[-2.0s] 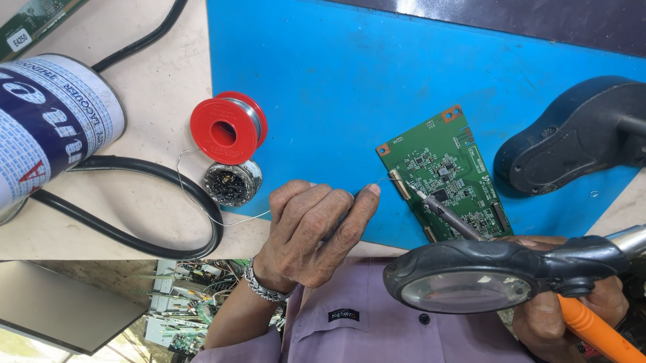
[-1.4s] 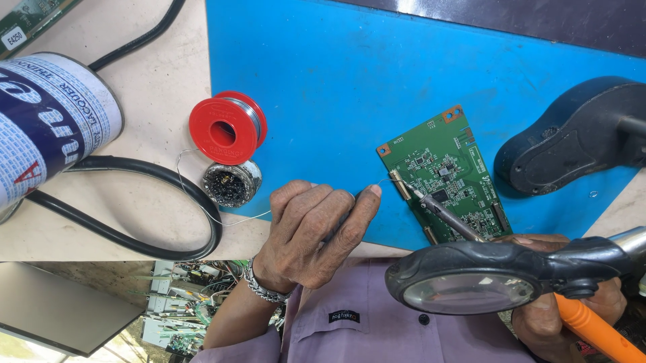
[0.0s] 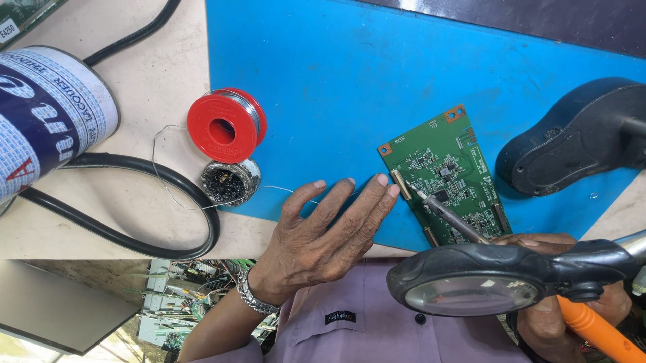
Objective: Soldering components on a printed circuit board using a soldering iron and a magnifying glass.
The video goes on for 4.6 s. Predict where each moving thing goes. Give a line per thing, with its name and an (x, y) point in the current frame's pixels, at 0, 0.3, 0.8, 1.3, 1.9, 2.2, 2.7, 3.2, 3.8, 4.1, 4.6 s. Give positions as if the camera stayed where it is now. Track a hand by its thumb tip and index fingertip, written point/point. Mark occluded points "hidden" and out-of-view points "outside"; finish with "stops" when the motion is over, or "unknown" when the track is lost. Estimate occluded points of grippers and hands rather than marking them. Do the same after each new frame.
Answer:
orange-handled soldering iron: (570, 310) (580, 310) (578, 311) (572, 301) (565, 299) (557, 300) (579, 302) (570, 296) (567, 305) stops
thin silver solder wire: (189, 209) (189, 209) (189, 209) (189, 209) (189, 209) (189, 209) (189, 209) (196, 215) (214, 225) stops
left hand: (378, 218)/(396, 190) (378, 217)/(396, 190) (382, 214)/(401, 188) (374, 218)/(394, 186) (371, 217)/(394, 184) (371, 216)/(396, 183) (375, 215)/(397, 185) (331, 205)/(354, 195) (383, 191)/(391, 180) (388, 187)/(391, 179) (384, 185)/(388, 179)
right hand: (532, 305)/(536, 242) (534, 307)/(533, 240) (540, 308)/(538, 239) (532, 275)/(525, 239) (529, 264)/(523, 246) (528, 266)/(522, 246) (547, 269)/(544, 242) (547, 282)/(562, 241) (532, 290)/(540, 240) stops

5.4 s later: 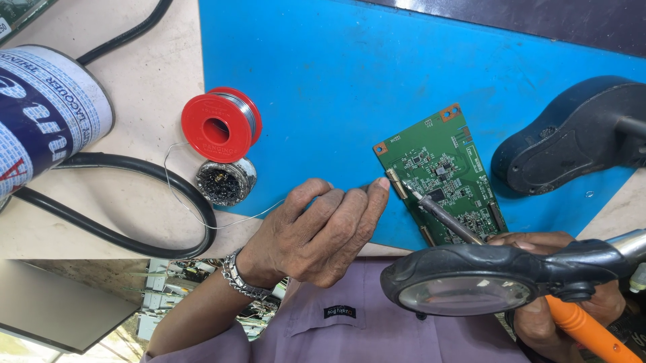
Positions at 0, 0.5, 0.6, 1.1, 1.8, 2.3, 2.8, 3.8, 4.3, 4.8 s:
orange-handled soldering iron: (559, 309) (555, 309) (555, 309) (555, 309) (558, 309) (556, 309) (551, 307) (539, 309) (542, 309) (552, 298)
thin silver solder wire: (209, 227) (212, 228) (211, 227) (212, 228) (203, 226) (185, 208) stops
left hand: (383, 193)/(385, 184) (389, 194)/(389, 181) (387, 195)/(387, 181) (388, 199)/(390, 183) (374, 211)/(372, 192) (372, 213)/(390, 189) (372, 218)/(391, 186) (384, 212)/(389, 187) (384, 212)/(393, 187) (379, 215)/(392, 188)
right hand: (520, 294)/(533, 244) (515, 292)/(522, 243) (514, 294)/(523, 246) (511, 292)/(524, 250) (516, 297)/(535, 243) (517, 294)/(537, 247) (511, 284)/(497, 252) (536, 288)/(503, 277) (553, 267)/(499, 250) (574, 283)/(545, 270)

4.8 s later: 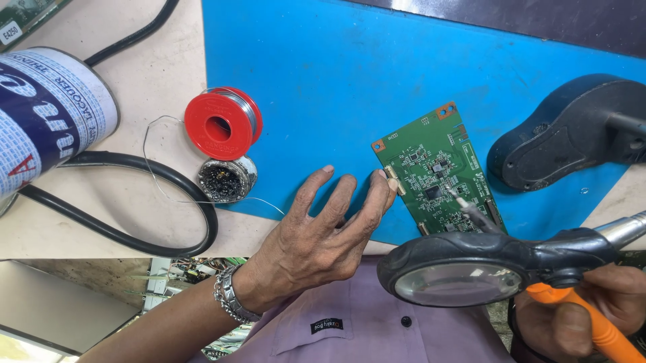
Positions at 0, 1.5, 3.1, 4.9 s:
orange-handled soldering iron: (550, 293) hidden outside outside
green printed circuit board: (438, 185) (438, 185) (380, 220) (376, 223)
black gooseneck magnifying glass: (458, 280) (458, 280) (528, 170) (553, 160)
left hand: (377, 209)/(390, 183) (412, 234)/(373, 151) (370, 281)/(337, 224) (373, 272)/(344, 218)
right hand: (572, 279)/(543, 267) outside/(623, 306) outside outside

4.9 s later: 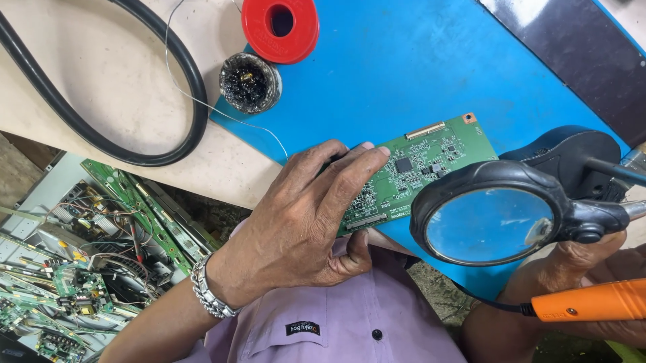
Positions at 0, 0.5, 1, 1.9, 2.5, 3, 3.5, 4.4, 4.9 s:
orange-handled soldering iron: (601, 302) (605, 301) outside outside outside outside (503, 327) (476, 308) hidden
green printed circuit board: (405, 173) (406, 170) (407, 191) (385, 219) (405, 205) (381, 190) (401, 181) (414, 190) (420, 181)
black gooseneck magnifying glass: (489, 222) (488, 220) (563, 125) (597, 116) stops
small jar of dark flux: (250, 84) (250, 84) (250, 84) (249, 106) (249, 87) (249, 87) (249, 87) (249, 87) (255, 88)
left hand: (375, 227)/(380, 155) (378, 226)/(379, 150) (365, 220)/(390, 167) (264, 146)/(257, 97) (373, 222)/(408, 152) (393, 240)/(360, 157) (445, 239)/(363, 187) (448, 299)/(425, 239) (290, 133)/(258, 61)
right hand: (611, 247)/(588, 236) (624, 255)/(619, 216) outside unknown

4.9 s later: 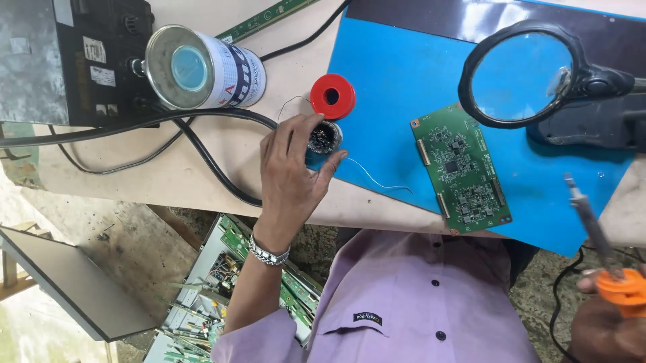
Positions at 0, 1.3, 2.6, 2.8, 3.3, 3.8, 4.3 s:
orange-handled soldering iron: hidden (531, 214) (482, 198) (482, 205) (500, 220) (492, 218) (493, 222)
small jar of dark flux: (323, 137) (399, 139) (395, 131) (397, 133) (399, 134) stops
left hand: (346, 152)/(321, 119) (402, 151)/(406, 111) (406, 136)/(396, 107) (409, 139)/(399, 110) (412, 141)/(402, 110) (409, 135)/(398, 106) (412, 139)/(404, 110)

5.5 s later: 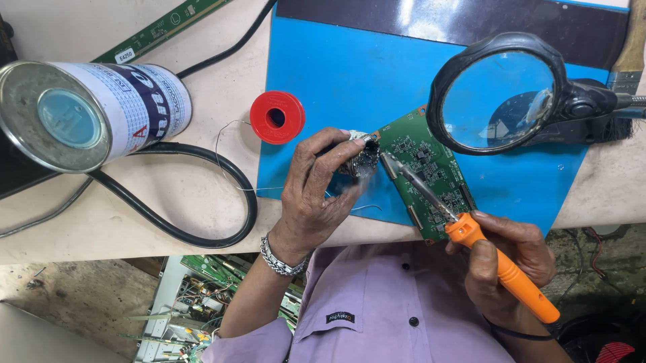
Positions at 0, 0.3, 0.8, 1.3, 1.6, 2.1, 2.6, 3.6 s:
orange-handled soldering iron: (469, 236) (464, 233) (465, 237) (458, 240) (456, 235) (457, 237) (462, 234) (455, 241)
small jar of dark flux: (359, 156) (361, 157) (360, 156) (366, 160) (368, 163) (369, 166) (362, 159) (368, 163)
left hand: (369, 165)/(359, 143) (370, 165)/(358, 142) (371, 165)/(357, 142) (375, 170)/(365, 145) (374, 173)/(368, 149) (376, 176)/(369, 153) (373, 168)/(363, 146) (377, 177)/(366, 150)
right hand: (479, 237)/(480, 221) (473, 236)/(476, 219) (475, 239)/(478, 222) (467, 239)/(469, 221) (461, 236)/(464, 216) (467, 238)/(469, 220) (469, 237)/(474, 219) (462, 244)/(465, 223)

